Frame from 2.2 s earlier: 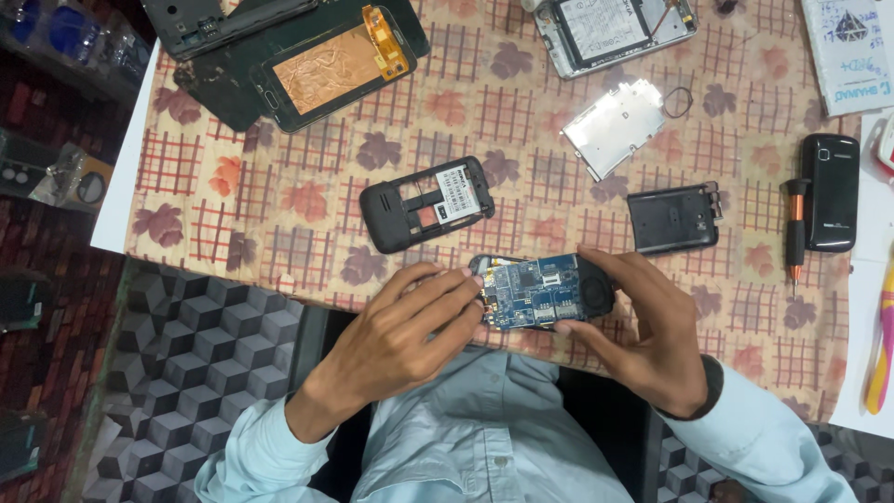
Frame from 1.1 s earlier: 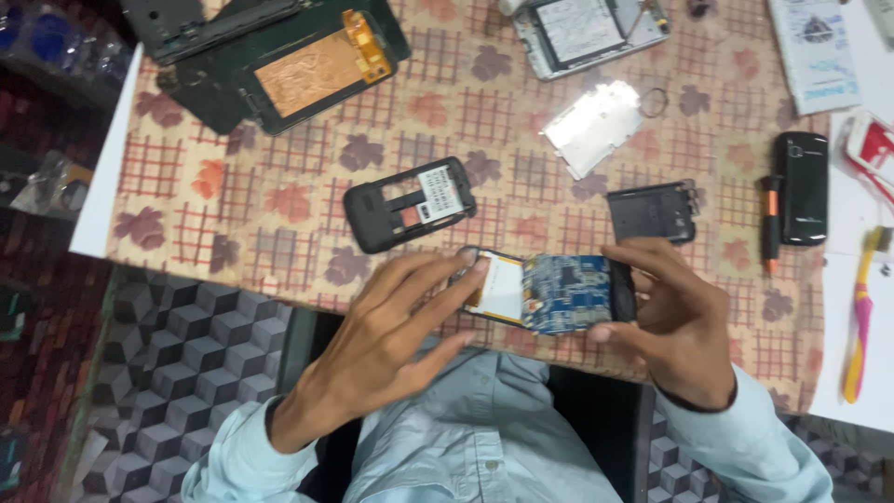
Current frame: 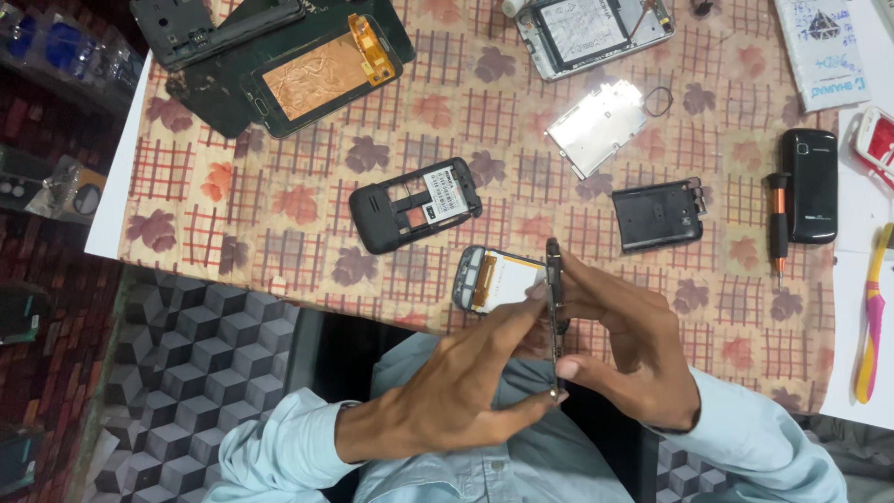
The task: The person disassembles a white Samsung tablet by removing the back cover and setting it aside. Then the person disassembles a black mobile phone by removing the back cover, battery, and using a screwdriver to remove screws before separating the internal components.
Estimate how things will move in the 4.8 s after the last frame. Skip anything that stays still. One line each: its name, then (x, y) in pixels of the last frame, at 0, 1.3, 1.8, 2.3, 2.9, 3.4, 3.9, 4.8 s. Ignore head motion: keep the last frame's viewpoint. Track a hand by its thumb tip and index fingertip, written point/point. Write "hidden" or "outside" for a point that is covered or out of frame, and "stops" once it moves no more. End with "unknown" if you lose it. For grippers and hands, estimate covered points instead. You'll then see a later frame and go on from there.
blue phone circuit board: (555, 316) (526, 296) (524, 299) (521, 298) (529, 302) stops
phone front housing with display: (511, 284) (511, 284) (511, 284) (518, 292) (536, 293) (547, 290) stops
left hand: (554, 398)/(539, 297) (504, 364)/(495, 327) (490, 357)/(498, 336) (498, 352)/(479, 292) (495, 340)/(491, 284) (492, 335)/(496, 281) (499, 330)/(494, 284) (500, 335)/(499, 273)
right hand: (557, 357)/(569, 248) (529, 334)/(532, 253) (532, 344)/(524, 264) (530, 349)/(517, 264) (574, 349)/(567, 274) (581, 340)/(582, 292) (580, 336)/(578, 297) (549, 347)/(538, 319)

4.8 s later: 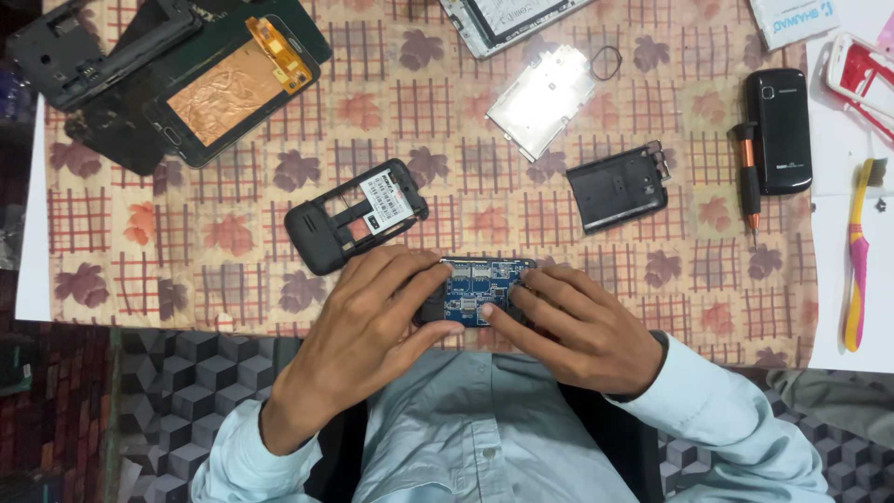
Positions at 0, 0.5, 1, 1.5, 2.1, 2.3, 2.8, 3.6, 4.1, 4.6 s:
blue phone circuit board: (476, 293) (461, 294) (457, 294) (460, 289) (468, 286) (468, 281) (464, 278) (467, 270) (474, 275) (479, 269)
phone front housing with display: (476, 292) (463, 292) (460, 291) (462, 286) (469, 284) (468, 280) (465, 277) (468, 269) (473, 273) (478, 267)
left hand: (450, 332)/(440, 268) (446, 331)/(440, 273) (436, 322)/(449, 281) (447, 330)/(446, 276) (449, 318)/(443, 278) (455, 315)/(441, 271) (429, 291)/(435, 274) (417, 283)/(429, 253) (425, 318)/(437, 288) (438, 313)/(439, 281)
right hand: (509, 334)/(491, 308) (504, 343)/(487, 306) (507, 332)/(472, 304) (506, 328)/(478, 291) (511, 322)/(488, 284) (507, 295)/(492, 274) (504, 276)/(493, 263) (531, 266)/(520, 252) (524, 298)/(511, 280) (523, 301)/(513, 282)

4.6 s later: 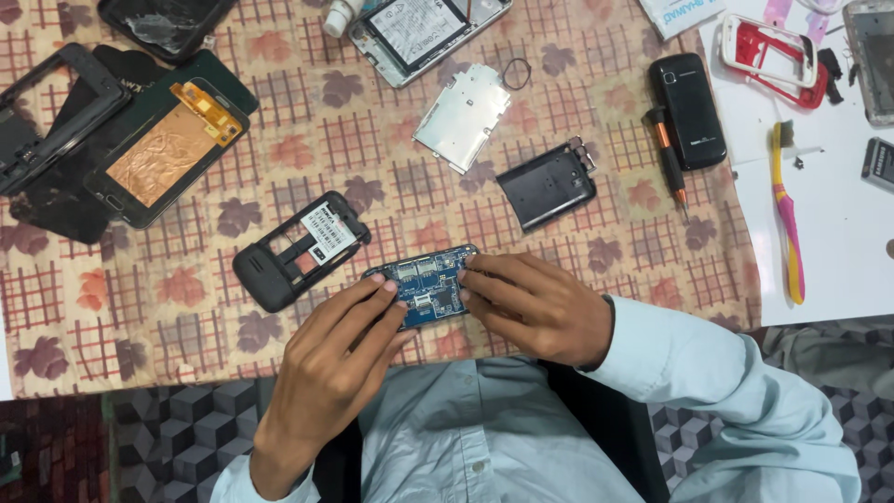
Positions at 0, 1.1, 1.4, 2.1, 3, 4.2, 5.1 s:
blue phone circuit board: (423, 288) (431, 280) (428, 281) (393, 303) stops
phone front housing with display: (423, 286) (433, 277) (429, 279) (382, 311) stops
black phone midframe with white label: (302, 251) (302, 251) (302, 251) (288, 254) (398, 333) (302, 275) (304, 269)
left hand: (404, 337)/(398, 305) (409, 331)/(402, 294) (410, 331)/(402, 294) (293, 293)/(243, 240) (370, 374)/(370, 373) (261, 291)/(247, 269) (263, 283)/(251, 261)
right hand: (483, 310)/(469, 294) (485, 317)/(464, 295) (486, 315)/(465, 296) (472, 319)/(450, 302) (476, 345)/(472, 359) (448, 336)/(432, 325) (499, 185)/(494, 180)

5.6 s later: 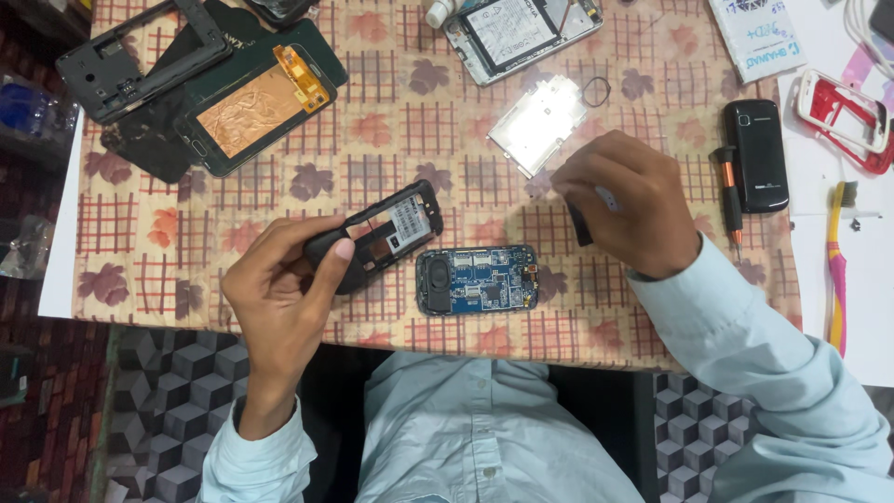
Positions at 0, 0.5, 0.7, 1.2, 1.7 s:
black phone midframe with white label: (377, 236) (467, 295) (485, 288) (570, 237) (492, 277)
left hand: (346, 244)/(339, 219) (436, 289)/(441, 262) (454, 296)/(451, 250) (441, 346)/(431, 230) (440, 351)/(425, 225)
right hand: (562, 188)/(560, 181) (509, 335)/(494, 252) (522, 325)/(512, 251) (611, 296)/(568, 237) (527, 317)/(515, 248)

